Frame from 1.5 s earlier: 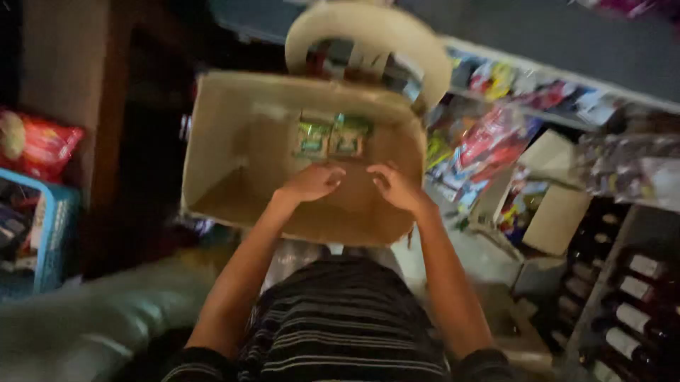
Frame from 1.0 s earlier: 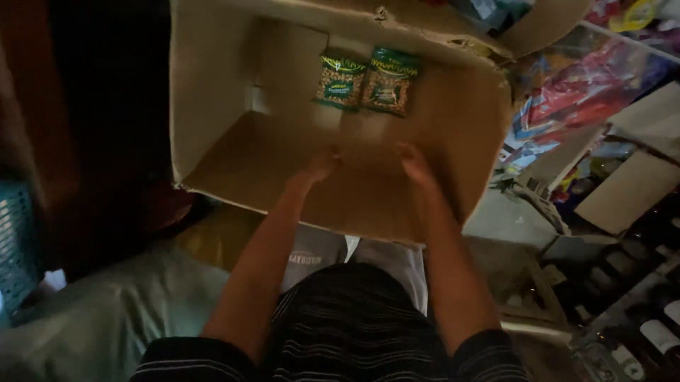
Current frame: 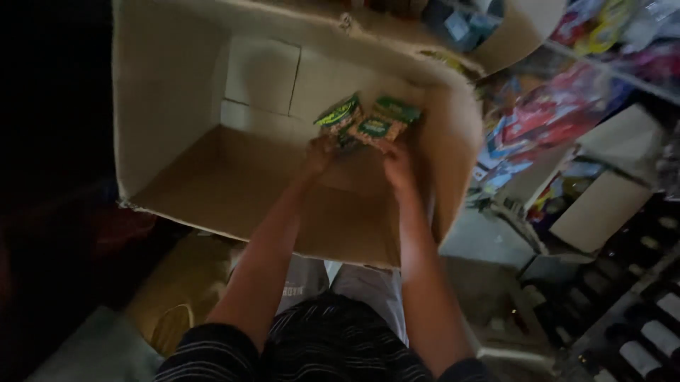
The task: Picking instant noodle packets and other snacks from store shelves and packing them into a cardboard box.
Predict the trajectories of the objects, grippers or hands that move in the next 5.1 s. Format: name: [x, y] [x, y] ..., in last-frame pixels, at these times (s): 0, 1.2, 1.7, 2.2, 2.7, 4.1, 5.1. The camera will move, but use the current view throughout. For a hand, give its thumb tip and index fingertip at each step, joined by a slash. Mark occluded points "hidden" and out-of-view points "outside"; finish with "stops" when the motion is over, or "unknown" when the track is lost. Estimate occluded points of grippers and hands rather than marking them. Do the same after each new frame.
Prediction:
green Nagaraya nut packet: [339, 119] outside outside hidden hidden hidden [404, 148]
left hand: [343, 124]/[342, 118] [366, 292]/[372, 261] [506, 326]/[529, 259] outside outside outside [393, 185]/[397, 166]
right hand: [388, 158]/[379, 141] [401, 303]/[397, 301] [537, 377]/[563, 368] unknown

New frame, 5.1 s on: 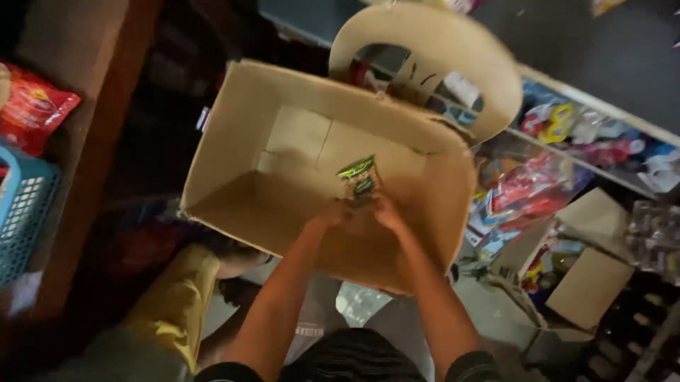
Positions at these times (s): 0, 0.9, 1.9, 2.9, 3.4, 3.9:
green Nagaraya nut packet: [361, 180] [357, 190] outside outside outside outside
left hand: [353, 208]/[357, 194] [356, 181]/[350, 183] [646, 180]/outside outside outside outside
right hand: [376, 212]/[369, 193] [363, 203]/[364, 206] outside outside outside outside

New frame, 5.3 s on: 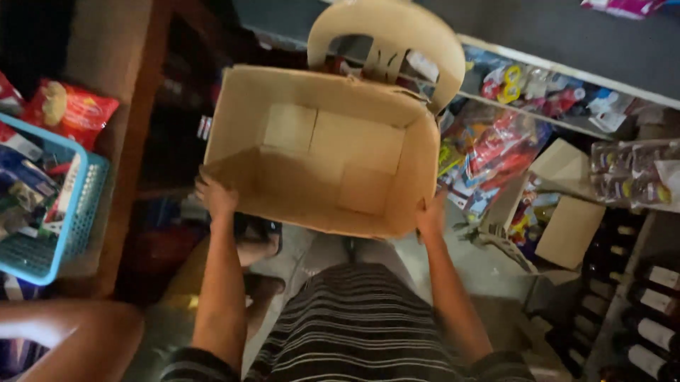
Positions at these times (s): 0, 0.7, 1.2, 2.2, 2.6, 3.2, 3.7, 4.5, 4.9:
open cardboard box: [324, 152] [333, 160] [338, 164] [250, 312] stops
green Pancit Canton noodle packet: hidden hidden hidden hidden hidden hidden hidden [343, 214] [369, 209]
left hand: [234, 183]/[198, 164] [232, 182]/[220, 160] [242, 188]/[213, 167] unknown
right hand: [422, 195]/[438, 183] [431, 206]/[441, 194] [440, 211]/[473, 202] unknown

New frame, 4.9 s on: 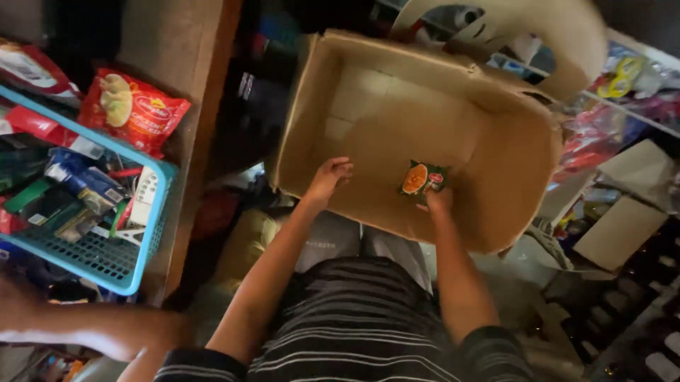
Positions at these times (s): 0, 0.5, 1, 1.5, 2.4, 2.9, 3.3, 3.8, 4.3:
green Pancit Canton noodle packet: [424, 180] [394, 133] [394, 133] [394, 133] [394, 133] [394, 133] [394, 133] [394, 133] hidden
green Pancit Canton noodle packet: hidden hidden hidden hidden hidden hidden [552, 252] [418, 177] [405, 123]
left hand: [346, 167]/[348, 158] [365, 161]/[371, 156] [383, 152]/[389, 144] [438, 48]/[456, 25] unknown
right hand: [426, 184]/[427, 182] [420, 170]/[424, 154] [404, 163]/[399, 154] [462, 69]/[460, 50] unknown

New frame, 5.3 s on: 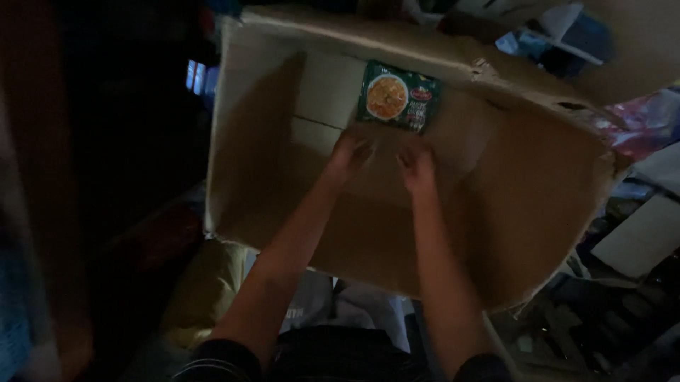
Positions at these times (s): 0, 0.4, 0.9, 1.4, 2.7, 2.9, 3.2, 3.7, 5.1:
green Pancit Canton noodle packet: hidden hidden hidden hidden hidden outside [454, 294] [397, 233] [418, 89]
left hand: [361, 129]/[364, 123] [385, 153]/[398, 143] [650, 199]/outside unknown
right hand: [424, 144]/[418, 137] [425, 170]/[422, 152] outside unknown

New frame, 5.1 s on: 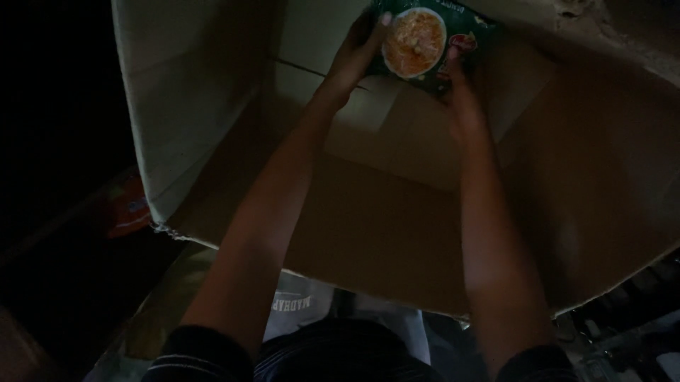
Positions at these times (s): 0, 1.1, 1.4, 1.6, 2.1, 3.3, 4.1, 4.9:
green Pancit Canton noodle packet: [427, 45] [516, 76] [523, 91] [432, 289] [432, 289] [432, 289] [432, 289] hidden
left hand: [386, 31]/[377, 13] [458, 69]/[449, 57] [445, 102]/[428, 75] [433, 161]/[445, 120] [479, 244]/[593, 204] unknown
right hand: [453, 56]/[455, 57] [478, 124]/[541, 89] [470, 145]/[489, 95] [436, 182]/[466, 135] [495, 265]/[559, 201] unknown

